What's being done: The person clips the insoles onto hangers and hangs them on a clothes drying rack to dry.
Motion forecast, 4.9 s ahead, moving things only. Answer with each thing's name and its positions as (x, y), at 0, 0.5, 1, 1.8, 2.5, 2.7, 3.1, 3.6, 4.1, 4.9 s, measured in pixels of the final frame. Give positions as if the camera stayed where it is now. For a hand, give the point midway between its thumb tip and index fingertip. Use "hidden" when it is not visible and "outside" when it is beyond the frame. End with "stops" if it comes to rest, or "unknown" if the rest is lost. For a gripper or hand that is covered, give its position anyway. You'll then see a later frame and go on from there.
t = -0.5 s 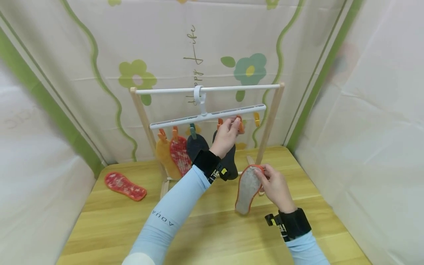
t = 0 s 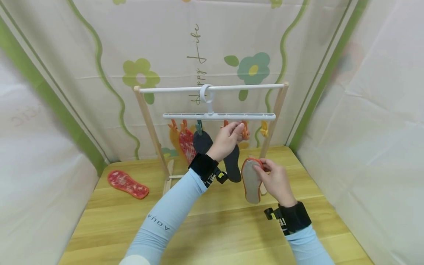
gray insole with orange trim: (252, 180) (246, 175) (241, 173) (239, 171) (237, 171) (237, 168) (239, 165) (240, 162) (241, 162) (242, 159)
left hand: (246, 127) (244, 132) (243, 132) (243, 132) (242, 131) (242, 130) (241, 128) (240, 128) (236, 129) (217, 148)
right hand: (256, 166) (250, 157) (244, 153) (242, 150) (241, 148) (241, 148) (242, 148) (242, 150) (243, 153) (254, 157)

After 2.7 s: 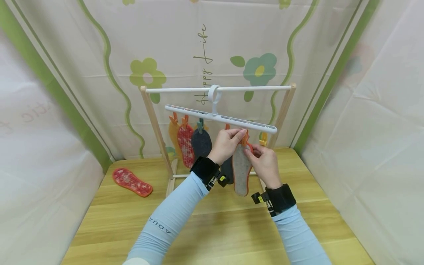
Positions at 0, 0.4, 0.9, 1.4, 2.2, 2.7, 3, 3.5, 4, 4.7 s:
gray insole with orange trim: (242, 169) (243, 166) (245, 163) (246, 162) (247, 160) (248, 154) stops
left hand: (248, 131) (246, 129) (245, 129) (242, 130) (222, 149) (195, 171) (179, 179) (155, 193) (135, 205) (112, 206)
right hand: (246, 149) (246, 149) (247, 151) (248, 154) (259, 158) (264, 173) (267, 183) (265, 195) (256, 203) (249, 211)

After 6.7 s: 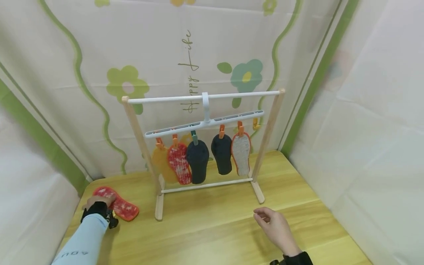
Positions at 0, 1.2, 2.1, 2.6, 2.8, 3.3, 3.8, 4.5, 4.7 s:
red patterned insole: (117, 204) (98, 197) (115, 203) (137, 208) (141, 210) (142, 214) (146, 214) (171, 226) (177, 226)
left hand: (101, 202) (98, 187) (128, 195) (149, 201) (154, 203) (154, 207) (157, 207) (175, 215) (180, 214)
right hand: (254, 217) (272, 192) (261, 157) (254, 131) (257, 125) (250, 116) (251, 120) (254, 125) (255, 129)

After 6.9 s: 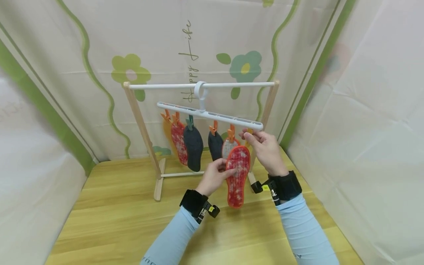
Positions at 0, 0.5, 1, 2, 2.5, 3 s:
red patterned insole: (237, 175) (239, 174) (241, 172) (244, 171) (247, 169) (244, 167)

